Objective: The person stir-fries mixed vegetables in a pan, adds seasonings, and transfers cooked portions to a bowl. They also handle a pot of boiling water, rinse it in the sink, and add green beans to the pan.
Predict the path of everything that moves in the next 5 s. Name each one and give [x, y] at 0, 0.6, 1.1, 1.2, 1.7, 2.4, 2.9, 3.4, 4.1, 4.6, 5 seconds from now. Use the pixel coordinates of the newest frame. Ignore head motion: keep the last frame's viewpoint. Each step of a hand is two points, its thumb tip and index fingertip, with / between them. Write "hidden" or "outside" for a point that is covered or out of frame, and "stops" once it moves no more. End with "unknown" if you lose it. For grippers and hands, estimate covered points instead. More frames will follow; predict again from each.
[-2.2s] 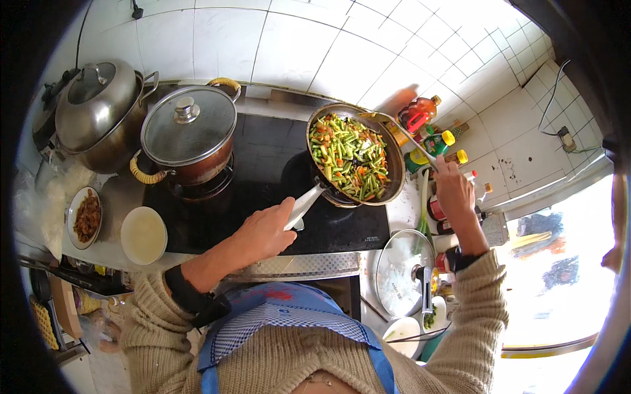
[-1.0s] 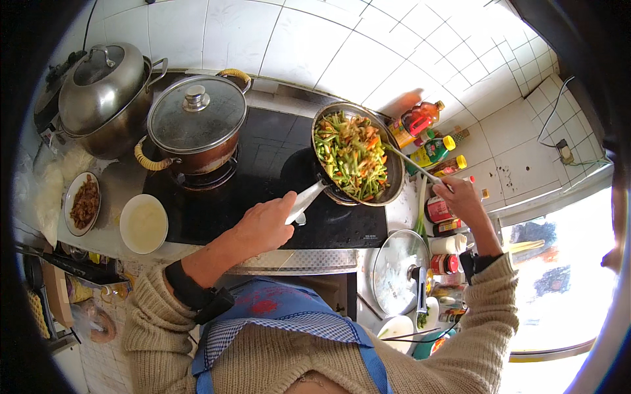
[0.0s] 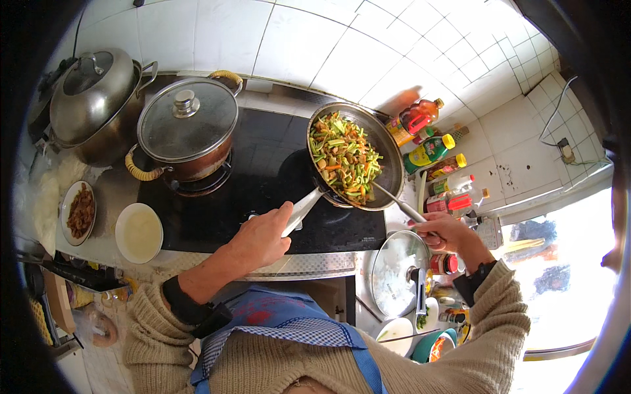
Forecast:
long metal spatula: [394, 199] [406, 188] [416, 187] [414, 197] [379, 215] [383, 214] [393, 212] [391, 189] [393, 161] [414, 138] [399, 127]
left hand: [286, 240]/[286, 206] [288, 233]/[286, 213] [290, 237]/[290, 205] [290, 238]/[290, 205] [286, 239]/[287, 213] [267, 218]/[277, 188] [269, 219]/[278, 190] [269, 217]/[276, 188] [268, 218]/[278, 190] [269, 224]/[277, 195] [269, 227]/[277, 195]
right hand: [417, 223]/[416, 229] [427, 237]/[434, 227] [453, 216]/[459, 215] [452, 216]/[455, 219] [391, 230]/[392, 240] [383, 249]/[379, 240] [395, 260]/[406, 235] [413, 235]/[418, 211] [427, 193]/[437, 190] [448, 149]/[454, 155] [426, 133]/[435, 135]

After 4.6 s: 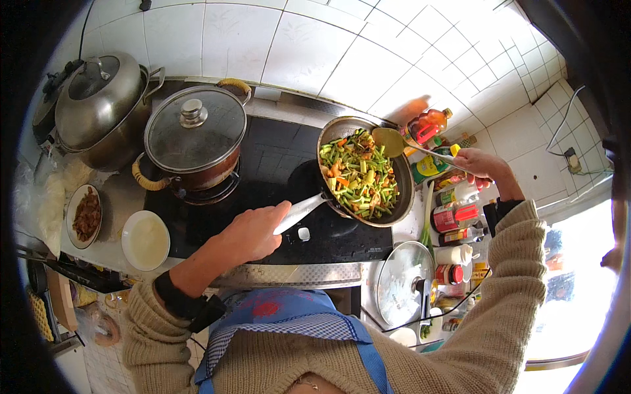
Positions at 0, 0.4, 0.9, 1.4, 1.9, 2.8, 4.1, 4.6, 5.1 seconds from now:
long metal spatula: [421, 149] [406, 138] [426, 189] [411, 235] [401, 205] [414, 181] [425, 194] [418, 229] [406, 201]
left hand: [275, 235]/[283, 206] [275, 238]/[283, 207] [284, 238]/[290, 209] [306, 248]/[305, 228] [301, 246]/[300, 226] [288, 247]/[291, 214] [288, 243]/[294, 211] [292, 243]/[291, 226] [297, 244]/[300, 220]
right hand: [454, 160]/[460, 166] [433, 144]/[442, 146] [465, 232]/[477, 212] [435, 277]/[452, 268] [412, 240]/[427, 240] [435, 198]/[439, 208] [447, 236]/[457, 225] [447, 276]/[460, 261] [419, 236]/[431, 234]

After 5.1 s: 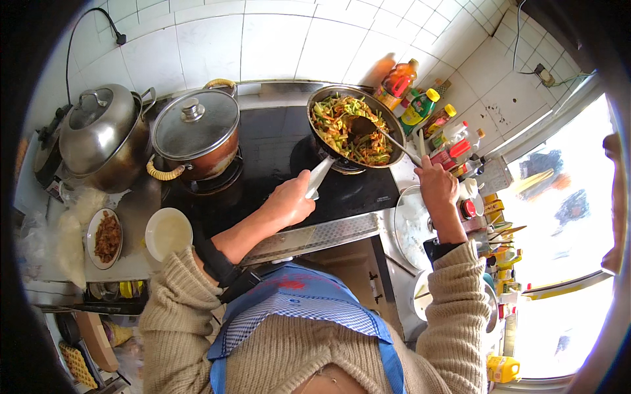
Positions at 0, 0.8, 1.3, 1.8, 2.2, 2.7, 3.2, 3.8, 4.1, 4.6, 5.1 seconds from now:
long metal spatula: [396, 144] [399, 161] stops
glass pot lid with steel knob: [195, 123] [195, 123] [195, 123] [204, 121] [193, 112] [106, 198] [129, 215] [128, 227] [128, 240] stops
left hand: [308, 202]/[306, 181] [313, 202]/[306, 181] [263, 149]/[253, 133] [210, 103]/[207, 94] [195, 90]/[192, 85] [90, 193]/[94, 184] [118, 211]/[119, 203] [123, 225]/[121, 213] [126, 242]/[125, 229] [145, 189]/[156, 191] [163, 176]/[172, 185]
right hand: [418, 171]/[428, 167] [417, 193]/[416, 170] [332, 230]/[349, 236] [277, 220]/[278, 201] [277, 206]/[283, 192] [279, 204]/[281, 189] [280, 203]/[284, 186] [280, 205]/[284, 189] [278, 209]/[283, 188] [238, 131]/[236, 113] [236, 86]/[243, 96]

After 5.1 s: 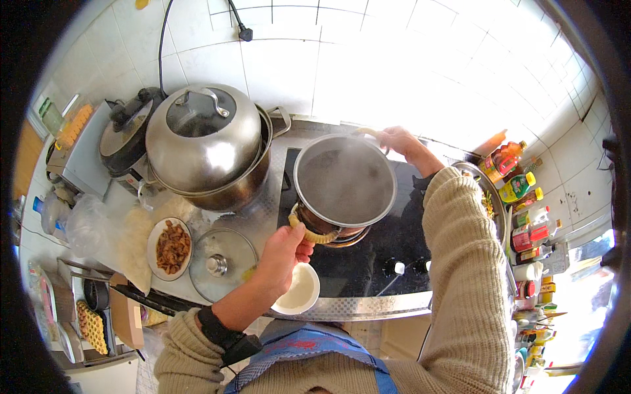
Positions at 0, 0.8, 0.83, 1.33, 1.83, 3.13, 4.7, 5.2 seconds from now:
copper pot with wrapped handles: [344, 187] [381, 201] [385, 203] [425, 197] [430, 196] [433, 191] [349, 190] [320, 166]
left hand: [298, 223]/[305, 233] [321, 112]/[317, 123] [334, 110]/[329, 122] [408, 107]/[400, 113] [428, 113]/[419, 118] [428, 105]/[424, 112] [300, 133]/[299, 141] [272, 109]/[269, 114]
right hand: [375, 133]/[379, 144] [465, 230]/[450, 246] [468, 234]/[453, 248] [480, 243]/[474, 249] [474, 246]/[471, 251] [473, 243]/[471, 252] [404, 221]/[398, 242] [372, 188]/[370, 180]

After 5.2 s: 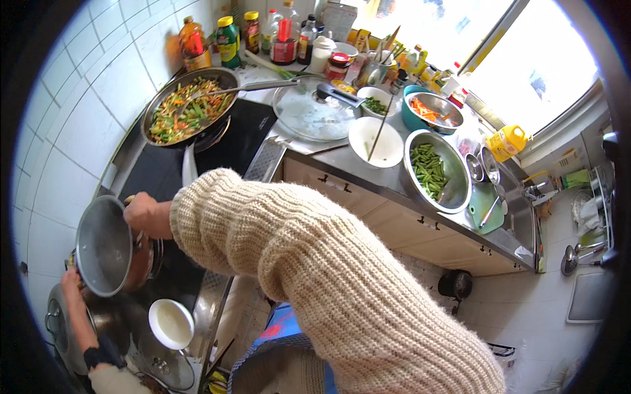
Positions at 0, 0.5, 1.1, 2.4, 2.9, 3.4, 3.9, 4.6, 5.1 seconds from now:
copper pot with wrapped handles: [113, 246] [227, 159] [527, 204] [504, 207] [495, 212] [495, 211] [504, 206] stops
right hand: [126, 214]/[123, 211] [285, 77]/[280, 98] [552, 201]/[545, 201] [522, 203]/[519, 200] [510, 207]/[505, 213] [511, 208]/[505, 215] [519, 203]/[513, 212] [520, 197]/[515, 208] [520, 192]/[513, 201]

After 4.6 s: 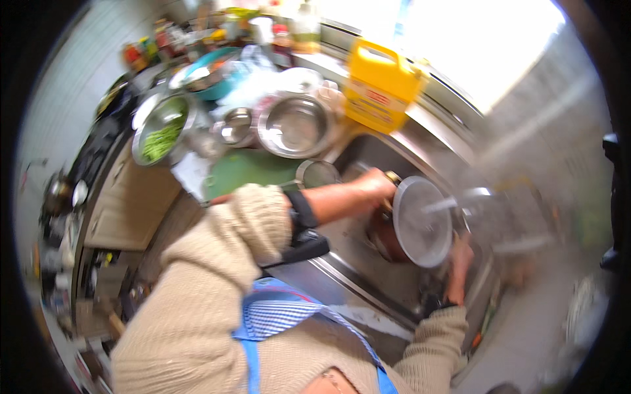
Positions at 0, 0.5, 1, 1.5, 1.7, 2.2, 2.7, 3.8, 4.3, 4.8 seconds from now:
glass pot lid with steel knob: hidden hidden [76, 219] [76, 219] [76, 219] [76, 219] hidden [78, 218] [70, 213] [75, 151]
copper pot with wrapped handles: [414, 223] [427, 226] [429, 232] [362, 203] [264, 167] [90, 150] [70, 152] [77, 158] stops
left hand: [399, 195]/[393, 196] [399, 190]/[397, 191] [398, 196]/[399, 199] [334, 198]/[338, 193] [231, 178]/[242, 168] [66, 167]/[69, 167] [56, 171]/[57, 171] [80, 217]/[78, 215] [67, 213]/[69, 214] [71, 146]/[71, 145]
right hand: [464, 229]/[454, 246] [471, 220]/[461, 234] [444, 191]/[437, 198] [309, 141]/[315, 145] [220, 129]/[232, 129] [103, 108]/[108, 104] [76, 114]/[79, 120] [69, 143]/[68, 139] [81, 162]/[78, 158] [87, 166]/[87, 161]

